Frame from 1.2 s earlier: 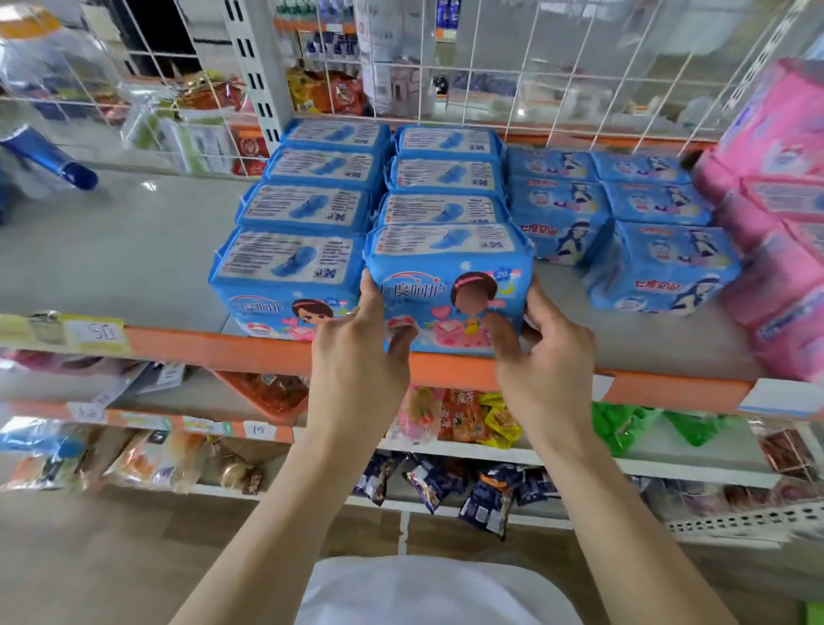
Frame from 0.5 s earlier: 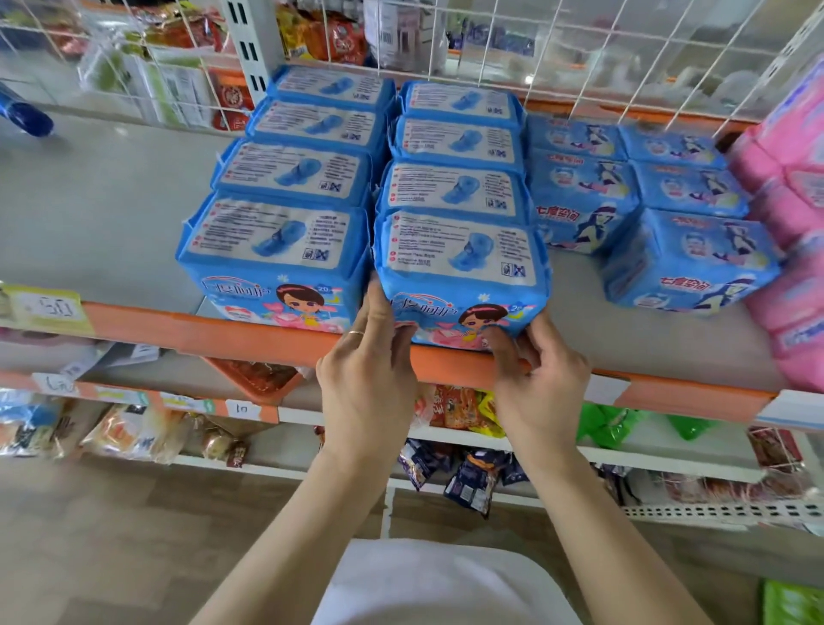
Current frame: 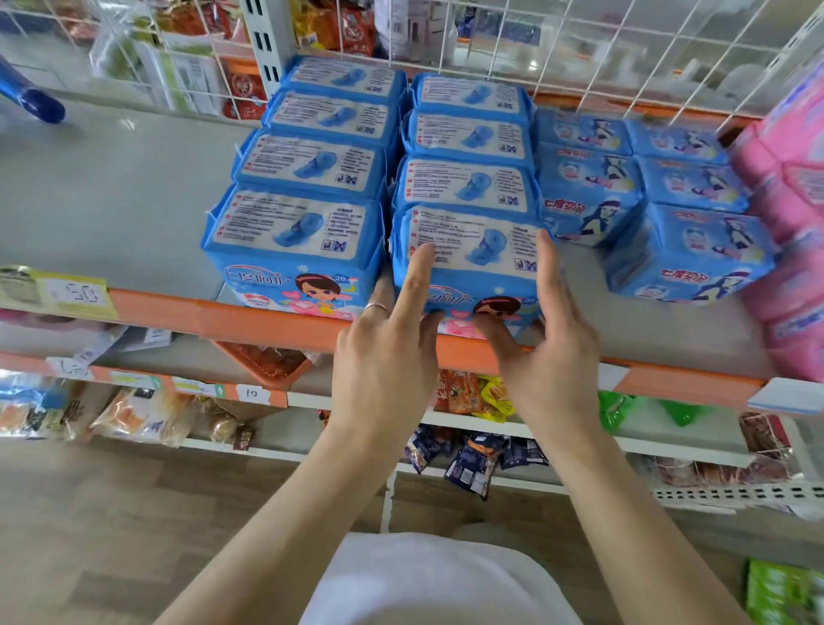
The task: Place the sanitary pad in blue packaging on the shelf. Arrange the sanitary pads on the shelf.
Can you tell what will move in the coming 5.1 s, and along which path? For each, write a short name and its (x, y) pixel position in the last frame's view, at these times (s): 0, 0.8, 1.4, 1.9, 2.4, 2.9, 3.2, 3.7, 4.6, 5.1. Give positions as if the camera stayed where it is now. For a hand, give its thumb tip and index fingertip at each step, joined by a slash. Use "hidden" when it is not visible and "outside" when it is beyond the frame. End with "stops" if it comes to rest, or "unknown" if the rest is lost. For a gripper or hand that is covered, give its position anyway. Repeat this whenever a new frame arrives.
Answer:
left hand: (433, 311)/(416, 241) (376, 291)/(337, 233) (342, 292)/(308, 227) (244, 133)/(284, 153) (283, 159)/(308, 161) (376, 363)/(352, 261) (370, 335)/(355, 252) (372, 337)/(350, 254) (647, 497)/(675, 385) outside
right hand: (471, 312)/(544, 236) (464, 316)/(566, 209) (410, 312)/(456, 225) (539, 137)/(557, 134) (496, 141)/(505, 147) (426, 335)/(478, 245) (445, 307)/(470, 245) (430, 313)/(468, 244) (738, 463)/outside outside

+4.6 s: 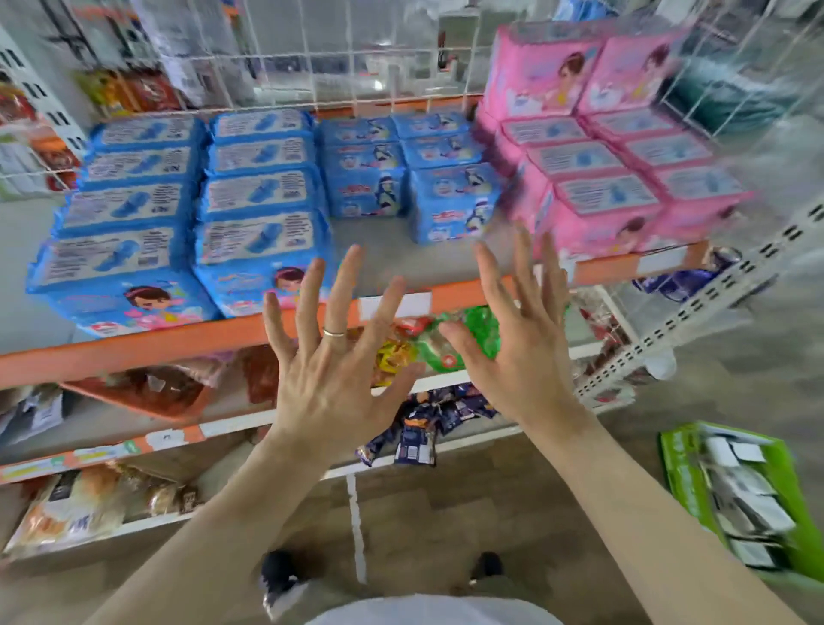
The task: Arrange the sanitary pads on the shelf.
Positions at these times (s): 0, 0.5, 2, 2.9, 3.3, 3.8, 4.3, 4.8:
left hand: (415, 359)/(393, 276) (540, 340)/(519, 261) (680, 246)/(669, 185) (633, 234)/(620, 191) (512, 229)/(471, 166) (454, 254)/(421, 194) (422, 237)/(390, 169) (388, 244)/(380, 176)
right hand: (443, 311)/(484, 239) (578, 300)/(601, 234) (696, 229)/(728, 151) (677, 221)/(677, 167) (561, 229)/(567, 137) (495, 237)/(507, 151) (454, 225)/(458, 146) (422, 211)/(419, 156)

